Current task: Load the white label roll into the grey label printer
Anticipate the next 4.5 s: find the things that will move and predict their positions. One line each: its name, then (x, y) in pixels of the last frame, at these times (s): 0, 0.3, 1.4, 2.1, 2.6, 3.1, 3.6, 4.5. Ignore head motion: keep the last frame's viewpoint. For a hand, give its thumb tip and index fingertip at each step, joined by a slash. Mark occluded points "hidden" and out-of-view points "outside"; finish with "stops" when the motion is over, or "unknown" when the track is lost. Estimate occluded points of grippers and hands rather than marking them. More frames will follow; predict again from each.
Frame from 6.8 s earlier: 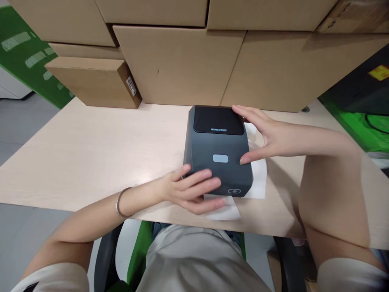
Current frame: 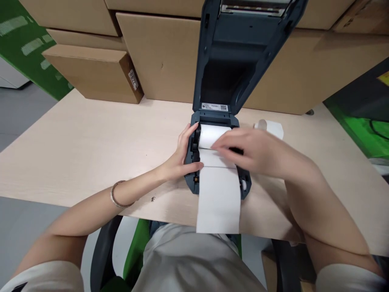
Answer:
grey label printer's hinged lid: (240, 47) (240, 47) (237, 127) (222, 150) (222, 150) (222, 150) (222, 150) (258, 63)
large white label roll: (215, 137) (216, 138) (217, 171) stops
left hand: (203, 168)/(197, 124) (203, 170)/(197, 125) (172, 134)/(184, 117) (200, 158)/(188, 114) (202, 160)/(197, 115) (185, 141)/(185, 119) (185, 141)/(186, 122) (196, 146)/(188, 121)
right hand: (221, 147)/(215, 152) (213, 196)/(203, 165) (263, 104)/(246, 96) (284, 97)/(267, 135) (245, 118)/(261, 156) (238, 160)/(233, 167) (236, 169)/(239, 172) (228, 171)/(225, 166)

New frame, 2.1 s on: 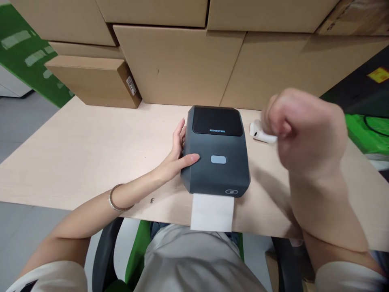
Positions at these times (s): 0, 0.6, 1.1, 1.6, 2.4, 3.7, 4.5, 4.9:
grey label printer's hinged lid: (217, 151) (217, 151) (217, 151) (217, 151) (245, 68) (228, 56) stops
large white label roll: (214, 171) (214, 171) (214, 171) (214, 171) (214, 171) (208, 138) (254, 112) (238, 125)
left hand: (196, 159)/(184, 117) (198, 161)/(192, 118) (181, 143)/(182, 122) (182, 143)/(182, 125) (192, 148)/(184, 124) (189, 147)/(193, 127) stops
right hand: (264, 100)/(256, 135) (232, 120)/(251, 155) (231, 159)/(227, 167) (230, 168)/(233, 171) (225, 171)/(222, 166) (207, 147)/(203, 125) (254, 125)/(258, 102) (237, 135)/(234, 119)

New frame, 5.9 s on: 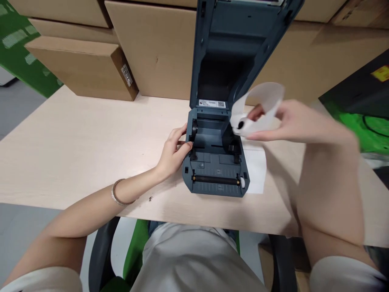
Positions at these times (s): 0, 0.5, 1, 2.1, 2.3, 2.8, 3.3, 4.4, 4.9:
grey label printer's hinged lid: (236, 45) (236, 45) (236, 45) (236, 45) (236, 45) (254, 48) (221, 147) (219, 147) (233, 129)
small white label roll: (254, 123) (213, 139) (212, 147) (211, 147) (212, 147) (212, 146) hidden hidden hidden
left hand: (189, 143)/(193, 123) (190, 143)/(192, 123) (191, 143)/(192, 124) (210, 213)/(220, 197) (212, 208)/(216, 220) (206, 212)/(204, 222) (212, 200)/(220, 198) (195, 215)/(210, 200) unknown
right hand: (246, 136)/(248, 123) (217, 151)/(220, 145) (227, 183)/(222, 195) (273, 199)/(250, 187) (266, 86)/(260, 83) (314, 56)/(247, 59) (242, 172)/(230, 110) (235, 160)/(248, 175) (244, 175)/(228, 165)

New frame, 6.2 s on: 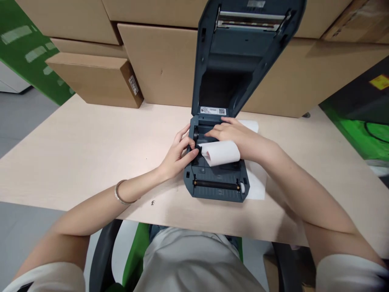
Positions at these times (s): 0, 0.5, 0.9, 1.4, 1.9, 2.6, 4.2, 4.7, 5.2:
grey label printer's hinged lid: (238, 50) (238, 50) (238, 50) (238, 50) (238, 50) (238, 50) (247, 64) (219, 154) (218, 155)
large white label roll: (249, 127) (249, 127) (249, 127) (249, 127) (262, 124) (212, 134) (215, 141) stops
small white label roll: (218, 152) (235, 132) (277, 137) (262, 133) stops
left hand: (198, 150)/(192, 152) (198, 151)/(192, 152) (198, 150)/(192, 152) (197, 150)/(191, 152) (197, 148)/(193, 152) (197, 148)/(194, 152) (178, 139)/(183, 123) (193, 147)/(181, 120) (204, 155)/(195, 116)
right hand: (213, 147)/(208, 143) (231, 136)/(235, 126) (265, 136)/(271, 132) (253, 136)/(249, 112) (263, 139)/(257, 116) (216, 147)/(204, 125) (311, 32)/(248, 52) (224, 194)/(224, 120) (219, 193)/(216, 131)

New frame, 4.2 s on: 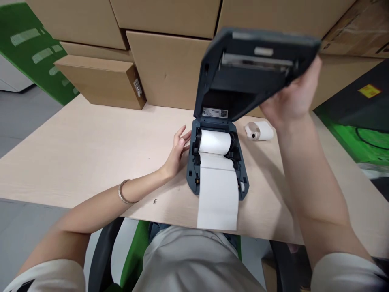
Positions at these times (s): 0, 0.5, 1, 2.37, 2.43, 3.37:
grey label printer's hinged lid: (246, 71) (221, 154) (219, 155) (220, 154) (220, 154) hidden
left hand: (181, 139)/(184, 125) (196, 147)/(183, 122) (207, 154)/(197, 118) (185, 137)/(187, 125) (184, 137)/(187, 125) (199, 146)/(190, 128)
right hand: (302, 46)/(247, 61) (225, 192)/(225, 122) (220, 191)/(217, 132) (219, 195)/(219, 169) (221, 193)/(220, 166) unknown

